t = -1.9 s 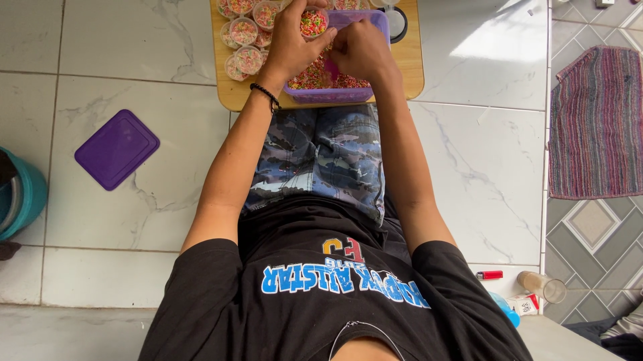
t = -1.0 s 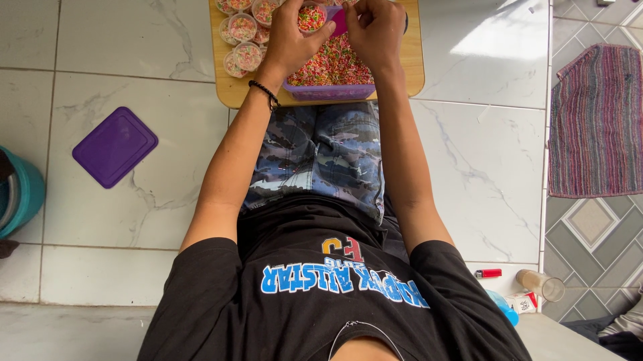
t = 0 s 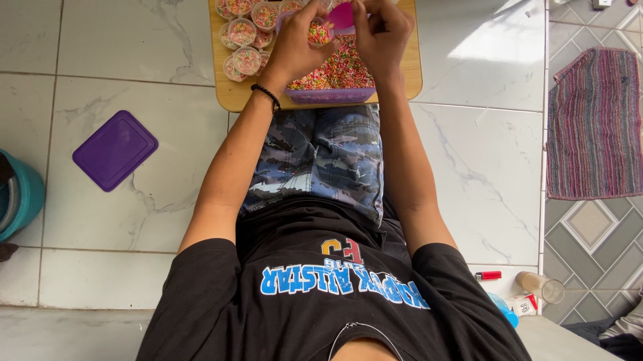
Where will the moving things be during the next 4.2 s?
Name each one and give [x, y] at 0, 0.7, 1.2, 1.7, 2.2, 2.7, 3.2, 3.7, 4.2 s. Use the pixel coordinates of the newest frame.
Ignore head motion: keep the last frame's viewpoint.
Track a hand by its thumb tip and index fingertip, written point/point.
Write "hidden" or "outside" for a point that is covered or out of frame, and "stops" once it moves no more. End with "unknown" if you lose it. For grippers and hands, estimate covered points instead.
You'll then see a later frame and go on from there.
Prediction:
magenta plastic spoon: [342, 16] [336, 24] [333, 51] [329, 64] [325, 70] [327, 75] [328, 51] [341, 22] [345, 13]
small clear lidded cup of sprinkles: [320, 32] [310, 24] [310, 24] [311, 24] [310, 24] [311, 25] [302, 17] [305, 21] [316, 31]
left hand: [339, 40]/[331, 21] [332, 28]/[323, 9] [331, 27]/[324, 7] [330, 27]/[324, 7] [331, 27]/[325, 8] [332, 28]/[325, 8] [321, 17]/outside [328, 24]/[321, 2] [340, 37]/[329, 10]
right hand: [354, 1]/[360, 19] [340, 6]/[349, 22] [339, 33]/[341, 42] [334, 47]/[341, 53] [332, 51]/[336, 60] [336, 60]/[343, 65] [331, 32]/[343, 43] outside/[364, 24] outside/[373, 18]

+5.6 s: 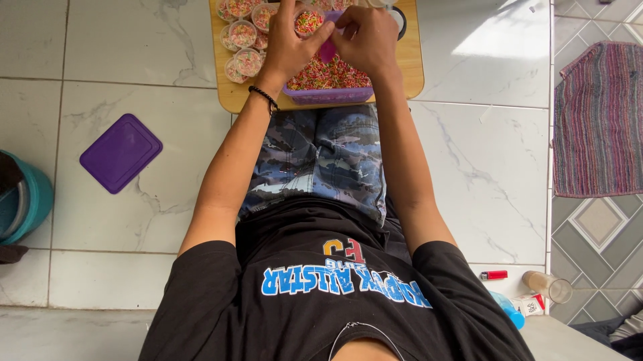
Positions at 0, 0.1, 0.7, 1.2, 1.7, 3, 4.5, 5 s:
magenta plastic spoon: [328, 50] [326, 55] [331, 71] stops
small clear lidded cup of sprinkles: [308, 23] [311, 22] [326, 39] [313, 25] [315, 25] [328, 23] [336, 35] [336, 30]
left hand: [332, 23]/outside [335, 25]/outside [349, 59]/outside [343, 31]/outside [337, 32]/[317, 21] [324, 9]/[326, 30] [331, 13]/[317, 46] [330, 10]/[317, 45]
right hand: [335, 29]/[338, 31] [335, 35]/[333, 24] [343, 8]/[353, 5] [338, 28]/[328, 23] [323, 26]/[326, 27] [323, 33]/[331, 44] [338, 12]/[358, 40] [326, 34]/[343, 53]

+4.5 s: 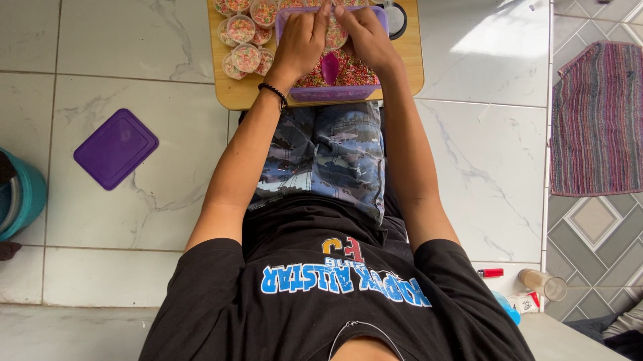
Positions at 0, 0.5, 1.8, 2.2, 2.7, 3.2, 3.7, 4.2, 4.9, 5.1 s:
small clear lidded cup of sprinkles: [335, 32] [334, 26] [335, 28] [334, 27] [335, 27] [335, 27] [332, 29] [329, 19] hidden hidden
left hand: [329, 10]/[315, 43] [328, 7]/[315, 42] [334, 15]/[324, 36] [337, 16]/[324, 37] [343, 21]/[344, 27] [328, 8]/[310, 39] [322, 9]/[313, 39] [318, 0]/[312, 34] outside/[299, 11] outside/[302, 17]
right hand: [336, 9]/[357, 37] [324, 31]/[342, 51] [341, 5]/[357, 41] [342, 5]/[346, 39] [344, 4]/[350, 42] [340, 4]/[352, 43] [323, 45]/[341, 53] [325, 38]/[334, 16] [346, 8]/outside [340, 6]/outside

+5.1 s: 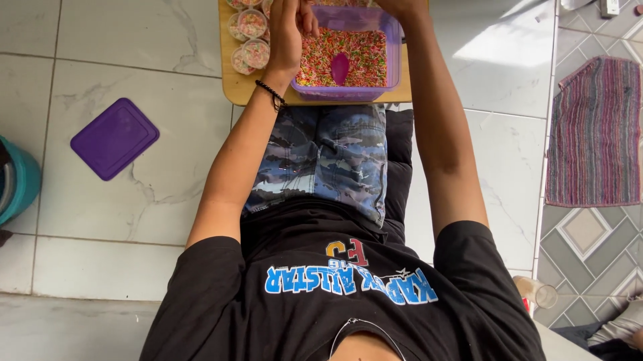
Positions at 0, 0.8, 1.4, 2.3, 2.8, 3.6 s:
magenta plastic spoon: [340, 68] [346, 56] [353, 60] [348, 56] [347, 61] [341, 57]
left hand: outside/[311, 14] [365, 49]/[349, 55] [363, 60]/[341, 64] [358, 56]/[339, 61] [355, 62]/[340, 64] [347, 55]/[343, 49]
right hand: [351, 5]/outside [406, 90]/[419, 90] [400, 105]/[413, 109] [406, 107]/[418, 118] [347, 3]/[360, 21] [354, 24]/[354, 34]

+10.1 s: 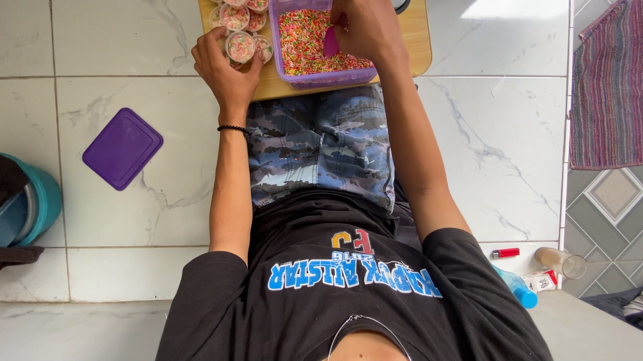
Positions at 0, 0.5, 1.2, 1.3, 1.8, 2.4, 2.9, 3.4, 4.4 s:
magenta plastic spoon: [332, 41] [333, 33] [334, 31] [334, 30] [338, 24] [337, 33] [335, 37] [335, 36] hidden
empty small clear plastic cup: hidden hidden hidden hidden hidden hidden hidden outside [329, 8]
left hand: [258, 51]/[226, 33] [263, 32]/[255, 25] [316, 52]/[314, 39] [304, 45]/[312, 43] [314, 28]/[318, 26] [321, 33]/[320, 36] [332, 40]/[319, 38] [335, 41]/[319, 39] [345, 33]/[327, 9]
right hand: [347, 31]/[336, 25] [347, 25]/[339, 19] [349, 19]/[345, 19] [349, 21]/[344, 18] [349, 16]/[349, 16] outside outside outside outside/[348, 15]

